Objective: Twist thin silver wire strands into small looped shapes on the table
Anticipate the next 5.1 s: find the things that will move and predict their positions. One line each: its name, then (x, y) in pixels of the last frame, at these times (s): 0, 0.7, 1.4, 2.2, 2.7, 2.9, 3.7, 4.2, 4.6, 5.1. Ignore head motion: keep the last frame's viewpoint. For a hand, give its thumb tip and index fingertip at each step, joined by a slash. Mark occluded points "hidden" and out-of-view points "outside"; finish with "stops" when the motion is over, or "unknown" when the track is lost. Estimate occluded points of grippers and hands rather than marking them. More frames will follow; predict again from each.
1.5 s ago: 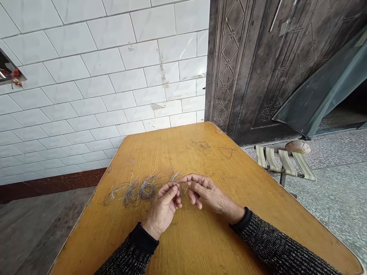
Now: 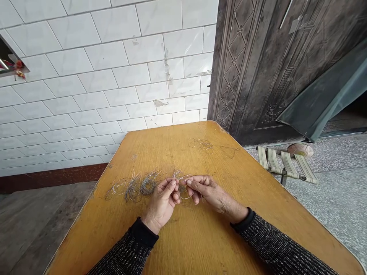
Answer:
thin silver wire strand: (184, 183) (185, 188) (187, 186) (187, 186) (187, 188) (188, 189) (188, 190) (190, 190) (188, 188) (187, 193)
left hand: (177, 182)/(178, 183) (178, 182)/(178, 184) (181, 186)/(183, 182) (180, 184)/(182, 184) (184, 187)/(190, 187) (184, 187)/(190, 190) (182, 186)/(183, 193) (178, 184)/(178, 190) stops
right hand: (187, 181)/(183, 188) (182, 188)/(185, 201) (184, 182)/(184, 194) (186, 185)/(183, 179) (185, 188)/(187, 190) (183, 190)/(187, 193) (183, 186)/(184, 184) (185, 185)/(186, 185) (186, 185)/(184, 180) (181, 188)/(182, 193)

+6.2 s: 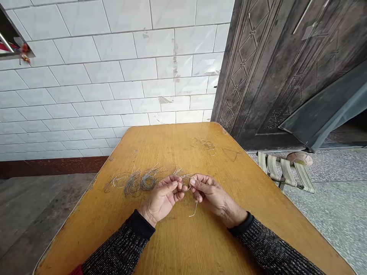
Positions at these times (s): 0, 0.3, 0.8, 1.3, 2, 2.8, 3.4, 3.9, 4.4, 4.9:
thin silver wire strand: (190, 188) (188, 190) (187, 192) (182, 191) (180, 187) (184, 183) (185, 181) (190, 195) (188, 205) (187, 203)
left hand: (178, 184)/(179, 181) (178, 182)/(177, 179) (183, 183)/(183, 184) (179, 180)/(178, 183) (175, 180)/(174, 183) (173, 177)/(173, 179) (175, 180)/(175, 182) (185, 194)/(184, 200) (188, 203)/(185, 208) (190, 202)/(188, 206)
right hand: (191, 180)/(192, 188) (189, 183)/(190, 189) (184, 186)/(185, 195) (183, 184)/(183, 192) (187, 192)/(177, 190) (195, 181)/(185, 190) (194, 177)/(189, 180) (194, 188)/(188, 188) (193, 198)/(187, 200) (193, 200)/(191, 200)

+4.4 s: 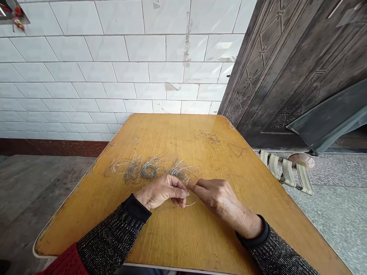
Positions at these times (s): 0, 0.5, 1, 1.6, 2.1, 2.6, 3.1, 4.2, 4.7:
thin silver wire strand: (190, 196) (188, 194) (191, 192) (188, 188) (188, 177) (188, 180) (188, 184) (189, 187) (191, 192)
left hand: (190, 194)/(186, 198) (192, 193)/(189, 196) (190, 191)/(188, 196) (186, 182)/(184, 188) (177, 167)/(182, 167) (187, 177)/(186, 178) (189, 180)/(189, 182) (192, 191)/(190, 196) (193, 196)/(191, 200)
right hand: (195, 190)/(188, 191) (194, 192)/(192, 191) (192, 184)/(187, 181) (188, 188)/(185, 185) (194, 173)/(191, 177) (190, 178)/(189, 180) (189, 179)/(191, 185) (191, 180)/(192, 179) (191, 177)/(196, 185)

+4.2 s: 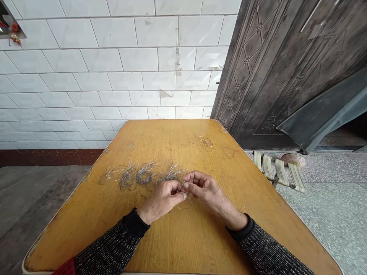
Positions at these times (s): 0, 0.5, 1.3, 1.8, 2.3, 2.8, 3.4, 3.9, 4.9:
thin silver wire strand: (183, 191) (185, 196) (174, 188) (173, 188) (177, 187) (179, 181) (179, 182) (190, 167) (191, 138)
left hand: (186, 195)/(185, 200) (188, 200)/(185, 204) (174, 178)/(174, 183) (175, 178)/(175, 184) (179, 181)/(178, 183) (176, 178)/(178, 177) stops
right hand: (184, 184)/(186, 183) (184, 181)/(190, 189) (179, 194)/(177, 194) (176, 193)/(173, 198) (180, 186)/(182, 194) (185, 179)/(187, 188) (184, 181)/(187, 190) (196, 166)/(198, 174) (195, 137)/(197, 137)

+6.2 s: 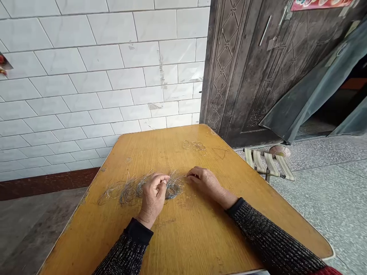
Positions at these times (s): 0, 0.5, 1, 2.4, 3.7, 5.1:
left hand: (164, 181)/(169, 181) (170, 181)/(172, 178) (172, 181)/(173, 180) (170, 181)/(171, 185) (173, 182)/(175, 181) (176, 184)/(176, 181)
right hand: (190, 177)/(187, 179) (187, 175)/(188, 181) (182, 178)/(182, 178) (182, 182)/(183, 186) (181, 178)/(184, 182) (181, 179)/(182, 185)

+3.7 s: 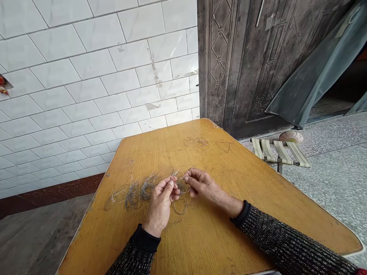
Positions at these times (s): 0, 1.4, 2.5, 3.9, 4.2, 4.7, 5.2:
thin silver wire strand: (180, 177) (181, 178) (182, 177) (181, 184) (179, 187) (178, 182) (182, 183)
left hand: (175, 182)/(177, 181) (178, 184)/(178, 180) (172, 181)/(175, 179) (173, 184)/(175, 185) (173, 184)/(174, 190) (174, 185)/(178, 190) (180, 190)/(185, 197)
right hand: (183, 177)/(186, 182) (182, 179)/(185, 185) (184, 182)/(181, 187) (185, 191)/(179, 181) (188, 200)/(182, 197) (184, 198)/(189, 202) (187, 181)/(186, 181)

